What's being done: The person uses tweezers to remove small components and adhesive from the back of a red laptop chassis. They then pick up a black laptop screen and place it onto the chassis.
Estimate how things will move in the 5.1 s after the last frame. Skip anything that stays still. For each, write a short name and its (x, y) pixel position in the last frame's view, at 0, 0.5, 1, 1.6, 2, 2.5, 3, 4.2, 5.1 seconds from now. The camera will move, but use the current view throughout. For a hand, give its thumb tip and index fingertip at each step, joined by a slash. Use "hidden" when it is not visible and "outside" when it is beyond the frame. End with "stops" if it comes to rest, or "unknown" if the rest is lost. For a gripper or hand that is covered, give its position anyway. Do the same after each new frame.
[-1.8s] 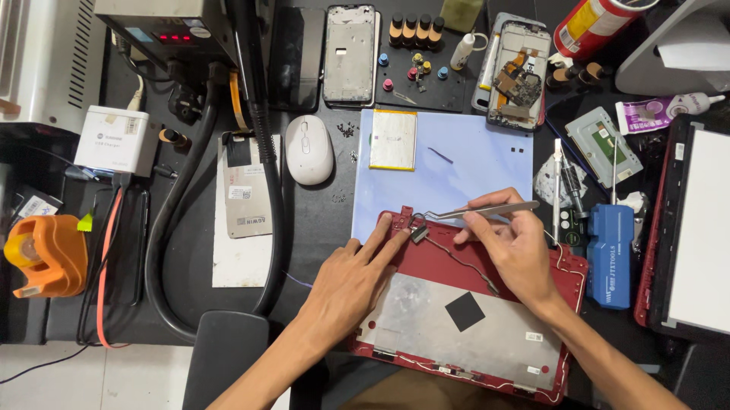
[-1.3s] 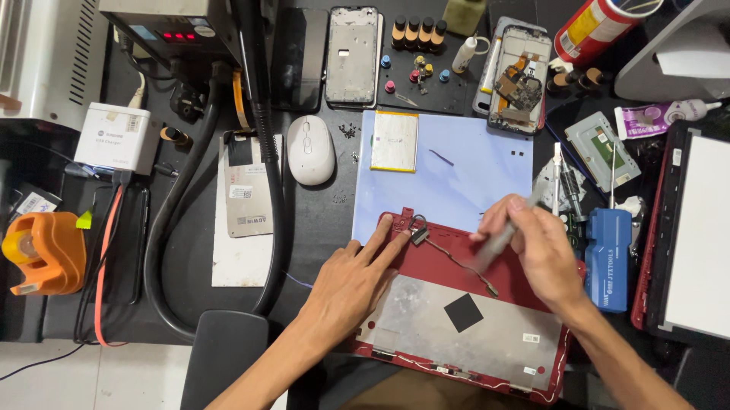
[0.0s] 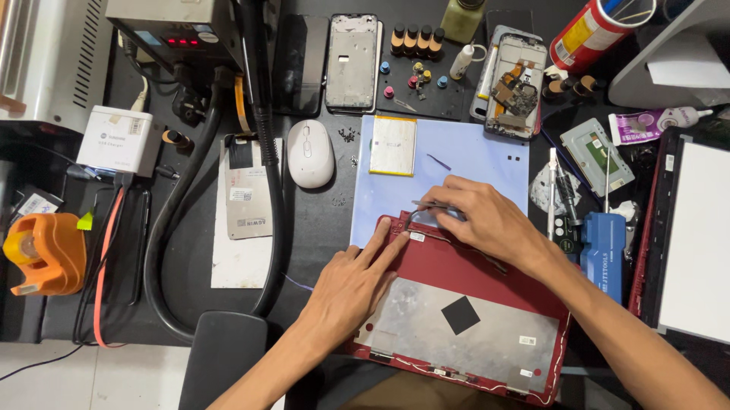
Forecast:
metal tweezers: (447, 210) (444, 207) (442, 211) (448, 213) (447, 213) (440, 210) (442, 218) (449, 237) (445, 216)
left hand: (391, 278)/(401, 234) (393, 276)/(401, 233) (391, 279)/(401, 233) (396, 271)/(401, 230) (396, 271)/(399, 223) (396, 267)/(399, 221) (396, 267)/(398, 222) (402, 274)/(400, 224) (407, 276)/(399, 222)
right hand: (438, 216)/(426, 205) (429, 214)/(419, 203) (427, 220)/(415, 209) (438, 221)/(422, 208) (435, 222)/(420, 206) (428, 219)/(419, 204) (432, 225)/(422, 213) (425, 245)/(433, 222) (430, 219)/(428, 209)

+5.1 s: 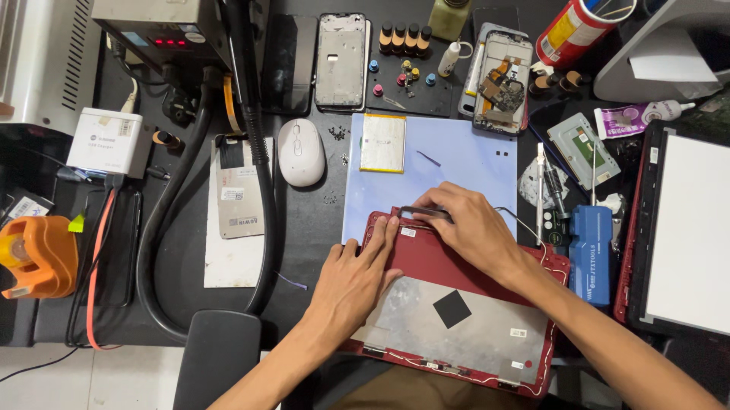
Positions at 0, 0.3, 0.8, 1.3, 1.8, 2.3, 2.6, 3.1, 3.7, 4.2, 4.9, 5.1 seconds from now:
metal tweezers: (436, 212) (435, 217) (436, 219) (443, 236) (443, 239) (438, 243) (459, 256) (472, 249) (456, 257) (454, 267) (480, 278) (482, 273)
left hand: (399, 273)/(391, 219) (399, 276)/(388, 222) (401, 277)/(388, 223) (398, 279)/(393, 230) (401, 279)/(401, 231) (400, 277)/(400, 235) (399, 277)/(403, 232) (381, 271)/(411, 230) (374, 272)/(409, 230) (378, 270)/(410, 228) (404, 276)/(440, 238) (404, 276)/(442, 237)
right hand: (420, 216)/(419, 206) (426, 222)/(420, 211) (429, 223)/(414, 213) (433, 245)/(425, 226) (435, 247)/(418, 229) (429, 251)/(417, 235) (450, 265)/(440, 241) (462, 257)/(448, 239) (450, 263)/(444, 241) (455, 274)/(443, 243) (486, 278)/(469, 250) (487, 275)/(472, 249)

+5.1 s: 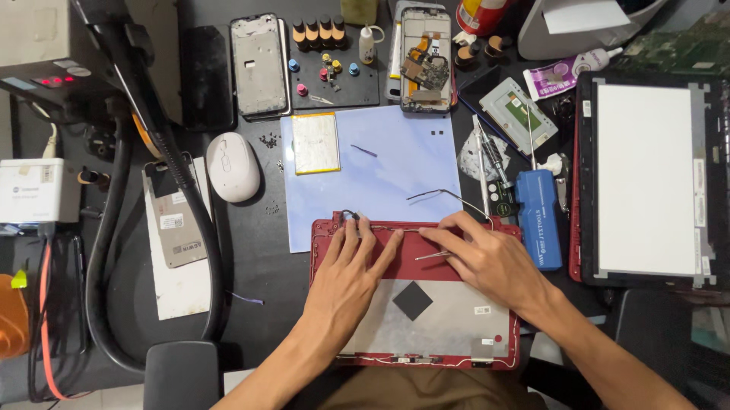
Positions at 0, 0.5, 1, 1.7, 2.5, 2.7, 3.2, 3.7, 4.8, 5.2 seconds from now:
metal tweezers: (443, 254) (435, 250) (435, 245) (471, 242) (466, 243) (466, 243) (542, 188) (580, 169) (496, 216) (489, 219)
red laptop lid chassis: (414, 293) (414, 293) (414, 293) (414, 293) (414, 293) (414, 293) (414, 293) (404, 293) (400, 302) (401, 305)
left hand: (366, 270)/(395, 225) (367, 272)/(397, 224) (367, 270)/(398, 224) (390, 266)/(397, 233) (393, 265)/(409, 221) (392, 268)/(414, 222) (415, 272)/(413, 218) (405, 270)/(391, 209) (450, 218)/(449, 199) (450, 220)/(438, 220)
right hand: (448, 255)/(428, 231) (445, 247)/(424, 226) (446, 244)/(417, 223) (457, 236)/(449, 223) (450, 244)/(444, 229) (452, 247)/(445, 233) (537, 188)/(515, 187) (569, 171)/(549, 165) (470, 225)/(463, 207) (456, 237)/(463, 217)

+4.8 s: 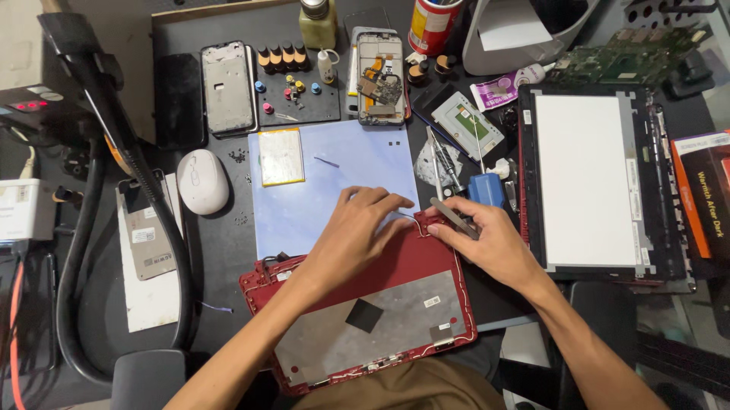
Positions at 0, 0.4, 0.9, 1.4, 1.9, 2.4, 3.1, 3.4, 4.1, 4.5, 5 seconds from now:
metal tweezers: (456, 220) (449, 222) (448, 218) (447, 218) (446, 218) (442, 218) stops
left hand: (410, 222)/(409, 205) (412, 225)/(402, 225) (410, 221)/(401, 229) (407, 217)/(400, 229) (399, 225)/(393, 230) (404, 223)/(393, 223) (404, 222)/(390, 223) (399, 228)/(401, 215) (393, 231)/(397, 224) (397, 231)/(398, 223) (399, 227)/(391, 222)
right hand: (432, 230)/(426, 213) (419, 241)/(426, 223) (421, 237)/(423, 224) (420, 235)/(422, 225) (420, 236)/(419, 222) (417, 233)/(418, 220) (416, 232)/(418, 223) (419, 230)/(414, 222) (421, 229)/(413, 219) (416, 236)/(412, 220) (411, 236)/(413, 217)

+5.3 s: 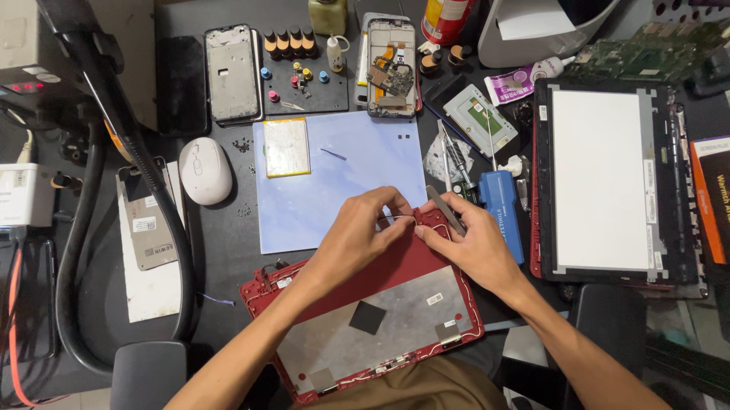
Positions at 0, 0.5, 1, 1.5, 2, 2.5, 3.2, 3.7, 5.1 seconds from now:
metal tweezers: (447, 212) (448, 212) (448, 211) (453, 208) (508, 196) (452, 211) (451, 235) hidden hidden
red laptop lid chassis: (363, 305) (363, 306) (364, 306) (367, 304) (374, 256) (367, 235) (356, 240) stops
black laptop screen with white back: (602, 180) (602, 180) (602, 180) (602, 180) (602, 180) (602, 180) (602, 180) (602, 180) (632, 179)
left hand: (409, 220)/(401, 215) (405, 219)/(399, 221) (400, 224)/(389, 229) (391, 232)/(393, 227) (323, 193)/(325, 189) (300, 195)/(294, 189) (436, 213)/(429, 216) (513, 199)/(514, 187) (554, 185)/(527, 170)
right hand: (418, 231)/(419, 212) (419, 231)/(428, 219) (417, 229)/(425, 213) (421, 223)/(426, 209) (479, 190)/(481, 180) (453, 216)/(453, 195) (653, 200)/(649, 187) (671, 218)/(661, 206) (687, 202)/(693, 188)

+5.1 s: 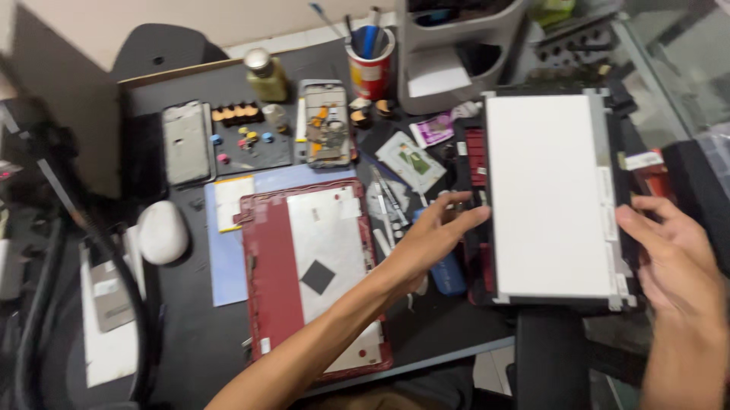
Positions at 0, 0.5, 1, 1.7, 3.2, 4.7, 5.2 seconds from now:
black laptop screen with white back: (553, 199) (380, 192) (194, 202) (343, 230) (314, 280) stops
left hand: (484, 212)/(470, 199) (356, 207)/(363, 191) (260, 228)/(238, 158) (269, 273)/(283, 223) (280, 271)/(269, 239) (276, 273)/(265, 236) (279, 277)/(267, 239)
right hand: (624, 213)/(628, 199) (479, 215)/(468, 202) (290, 261)/(290, 186) (400, 219)/(390, 217) (374, 274)/(368, 242) (379, 265)/(382, 236) (376, 268)/(379, 236)

